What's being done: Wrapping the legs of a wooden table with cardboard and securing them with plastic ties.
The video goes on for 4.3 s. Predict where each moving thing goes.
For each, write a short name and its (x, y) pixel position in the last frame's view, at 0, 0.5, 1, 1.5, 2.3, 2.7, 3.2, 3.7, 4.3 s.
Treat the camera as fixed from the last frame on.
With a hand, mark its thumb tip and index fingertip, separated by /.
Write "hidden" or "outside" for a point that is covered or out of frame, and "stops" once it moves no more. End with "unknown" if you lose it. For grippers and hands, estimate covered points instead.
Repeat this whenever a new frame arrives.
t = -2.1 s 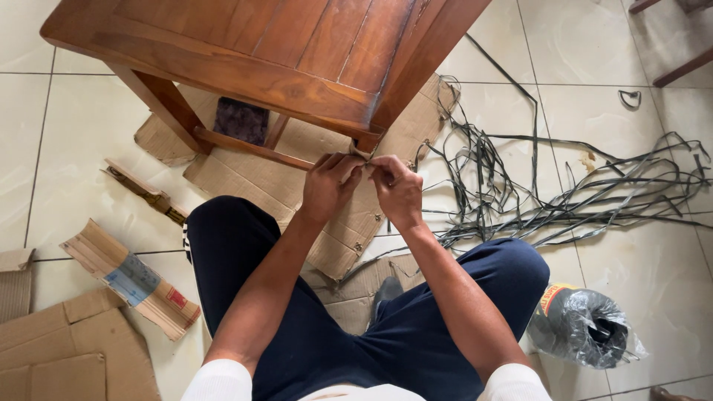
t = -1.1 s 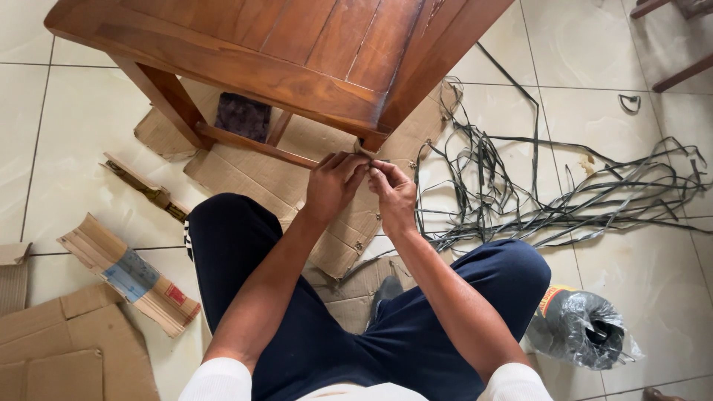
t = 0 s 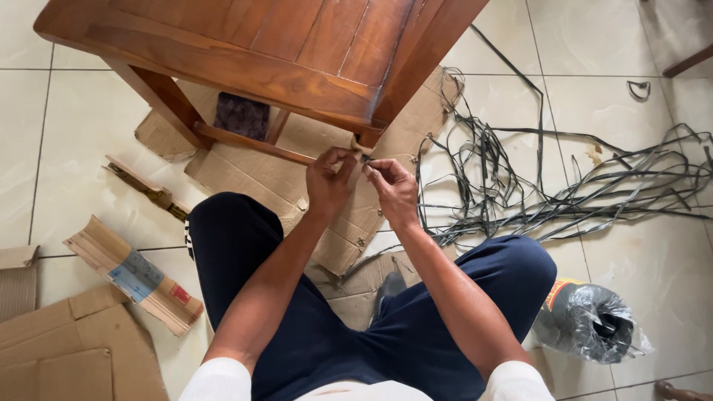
thin dark plastic tie: hidden hidden hidden hidden hidden hidden hidden (454, 213) (437, 209)
left hand: (354, 158)/(356, 155) (355, 155)/(353, 155) (381, 191)/(372, 189) (371, 249)/(365, 240) (373, 251)/(370, 241) (373, 252)/(371, 242) (371, 250)/(369, 240) (370, 248)/(368, 239) (375, 242)/(371, 231)
right hand: (367, 169)/(369, 165) (376, 174)/(376, 175) (376, 198)/(378, 197) (381, 237)/(388, 228) (440, 241)/(445, 238) (440, 239)/(444, 232) (455, 218)/(465, 208) (452, 218)/(460, 207) (438, 202)/(444, 200)

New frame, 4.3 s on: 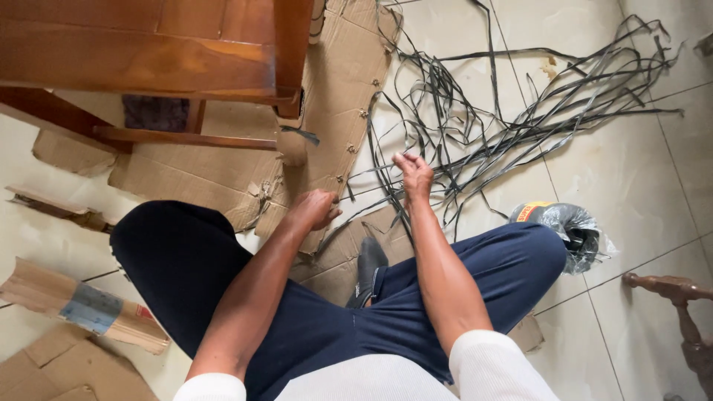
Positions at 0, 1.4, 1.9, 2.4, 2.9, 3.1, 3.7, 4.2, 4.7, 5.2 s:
thin dark plastic tie: (399, 163) (310, 177) (339, 111) (330, 154) (329, 156) (275, 122) (287, 162) (295, 168) (294, 177) (297, 169)
left hand: (341, 212)/(335, 201) (300, 161)/(298, 169) (259, 141)/(258, 125) (268, 140)/(259, 119) (272, 125)/(272, 125) (252, 122)/(254, 127) (274, 161)/(275, 159) (282, 162)/(282, 159) (292, 162)/(293, 164) (294, 164)/(297, 163)
right hand: (398, 156)/(404, 151) (320, 182)/(322, 184) (340, 111)/(343, 117) (311, 105)/(308, 97) (302, 109)/(299, 111) (303, 108)/(301, 110) (321, 142)/(323, 149) (296, 177)/(301, 180) (292, 193)/(291, 189) (305, 175)/(302, 170)

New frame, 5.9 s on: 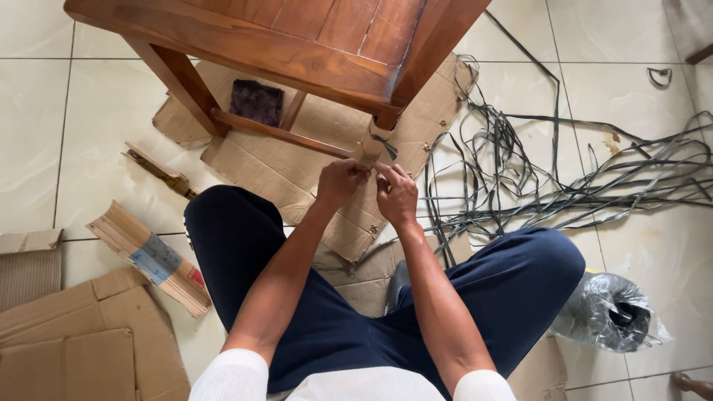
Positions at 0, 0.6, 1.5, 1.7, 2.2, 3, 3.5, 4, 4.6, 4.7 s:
left hand: (368, 173)/(364, 172) (366, 162)/(364, 163) (366, 166)/(368, 161) (364, 168)/(366, 160) (372, 179)/(367, 173) (353, 165)/(350, 165) (360, 172)/(362, 167) (363, 167)/(366, 163) (368, 166)/(371, 158) (368, 166)/(371, 159)
right hand: (378, 176)/(375, 162) (376, 167)/(376, 163) (375, 165)/(376, 161) (377, 168)/(375, 163) (390, 159)/(397, 160) (395, 147)/(398, 146) (382, 168)/(378, 162) (374, 165)/(375, 159) (375, 170)/(376, 165) (375, 170)/(376, 165)

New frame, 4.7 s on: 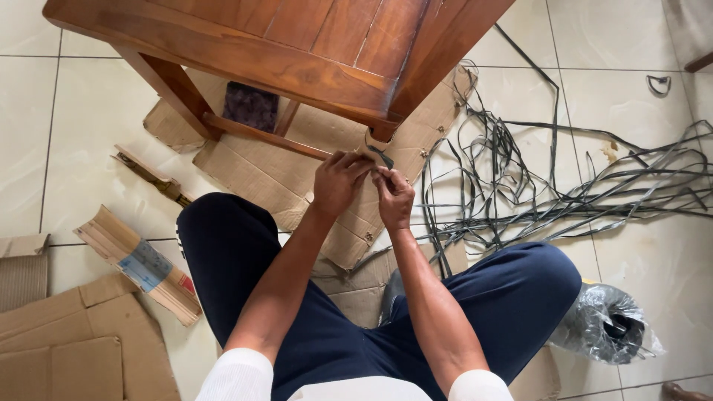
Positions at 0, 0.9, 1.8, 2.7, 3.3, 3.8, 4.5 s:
left hand: (368, 171)/(372, 164) (369, 169)/(369, 162) (368, 166)/(366, 159) (366, 167)/(363, 161) (361, 160)/(360, 154) (358, 179)/(347, 147) (359, 174)/(352, 146)
right hand: (376, 175)/(377, 169) (378, 171)/(382, 168) (376, 172)/(377, 168) (383, 170)/(386, 172) (375, 184)/(376, 184) (370, 179)/(375, 169) (361, 178)/(376, 160)

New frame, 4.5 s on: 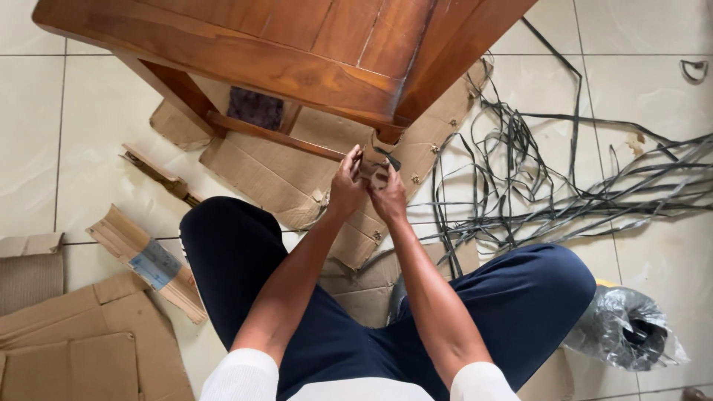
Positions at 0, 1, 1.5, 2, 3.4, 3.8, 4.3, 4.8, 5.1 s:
thin dark plastic tie: (373, 166) (370, 163) (367, 165) (366, 159) hidden hidden hidden hidden (395, 174)
left hand: (365, 176)/(358, 146) (356, 165)/(366, 138) (354, 160)/(358, 142) (351, 153)/(359, 140) (336, 202)/(336, 189) (381, 169)/(386, 160) (473, 157)/(474, 154) (423, 240)/(420, 238) (415, 255)/(423, 253)
right hand: (367, 180)/(383, 161) (361, 162)/(363, 155) (358, 156)/(367, 159) (363, 157)/(366, 159) (337, 165)/(362, 143) (411, 150)/(413, 141) (514, 153)/(517, 141) (529, 197)/(526, 191) (526, 219)/(521, 208)

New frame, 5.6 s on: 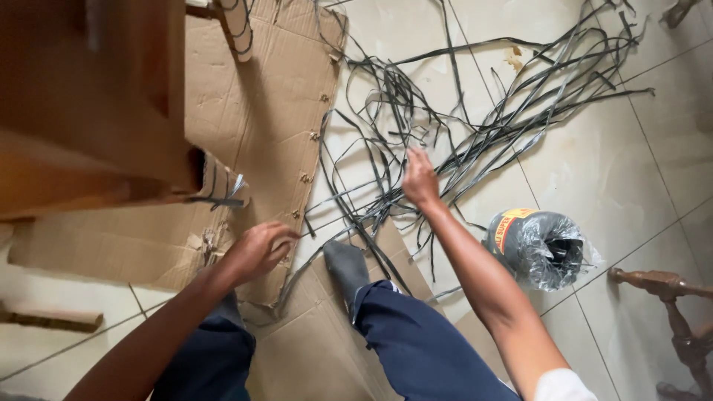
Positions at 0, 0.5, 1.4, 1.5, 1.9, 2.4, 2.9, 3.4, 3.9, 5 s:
thin dark plastic tie: (407, 150) (273, 194) (229, 157) (235, 155) (226, 159) (259, 191) (253, 201) (260, 201) (254, 203) (249, 207)
left hand: (290, 245)/(297, 236) (284, 205)/(292, 205) (206, 154)/(202, 143) (221, 154)/(217, 155) (200, 166)/(203, 167) (246, 202)/(250, 203) (250, 206)/(260, 211) (241, 208)/(248, 210) (255, 207)/(264, 210) (257, 217)/(259, 210)
right hand: (412, 165)/(411, 152) (284, 209)/(276, 197) (279, 136)/(280, 139) (267, 133)/(267, 131) (273, 146)/(272, 145) (272, 209)/(269, 212) (257, 231)/(252, 226) (261, 229)/(265, 229) (255, 233)/(252, 230) (247, 209)/(249, 205)

